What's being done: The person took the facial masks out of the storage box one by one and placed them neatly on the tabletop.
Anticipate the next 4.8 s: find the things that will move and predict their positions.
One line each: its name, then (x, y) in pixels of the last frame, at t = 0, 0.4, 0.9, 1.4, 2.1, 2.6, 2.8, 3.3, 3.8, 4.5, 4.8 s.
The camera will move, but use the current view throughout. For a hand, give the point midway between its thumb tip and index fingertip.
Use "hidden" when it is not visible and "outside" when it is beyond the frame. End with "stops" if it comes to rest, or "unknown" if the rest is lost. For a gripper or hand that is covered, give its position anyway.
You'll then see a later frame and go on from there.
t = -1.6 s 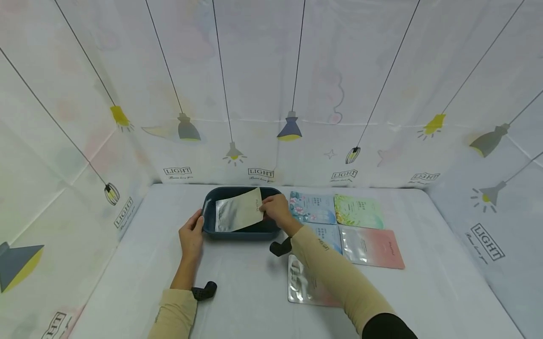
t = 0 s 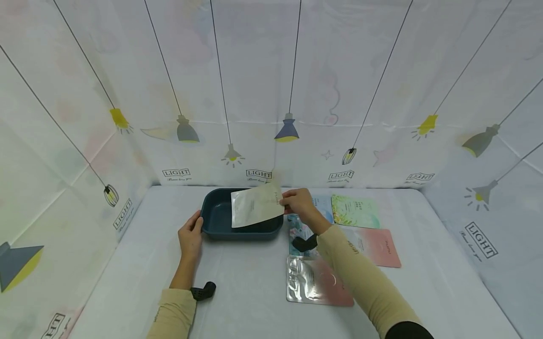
cream and silver facial mask packet: (257, 205) (264, 204) (274, 207) (286, 210) (305, 215) (321, 222) (328, 226) (342, 242) (354, 257) (378, 278) (381, 282)
right hand: (286, 199) (294, 198) (304, 202) (318, 206) (338, 212) (353, 218) (360, 222) (373, 239) (386, 253) (408, 276) (411, 281)

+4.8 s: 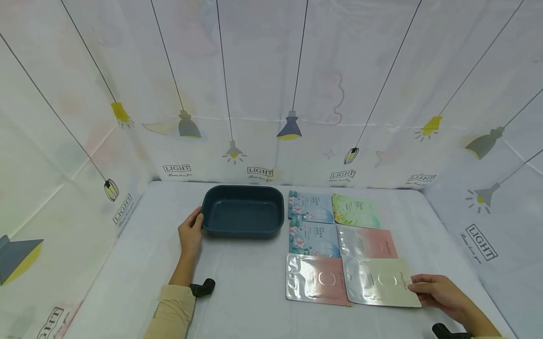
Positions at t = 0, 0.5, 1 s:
right hand: (410, 282) (413, 282) (400, 253)

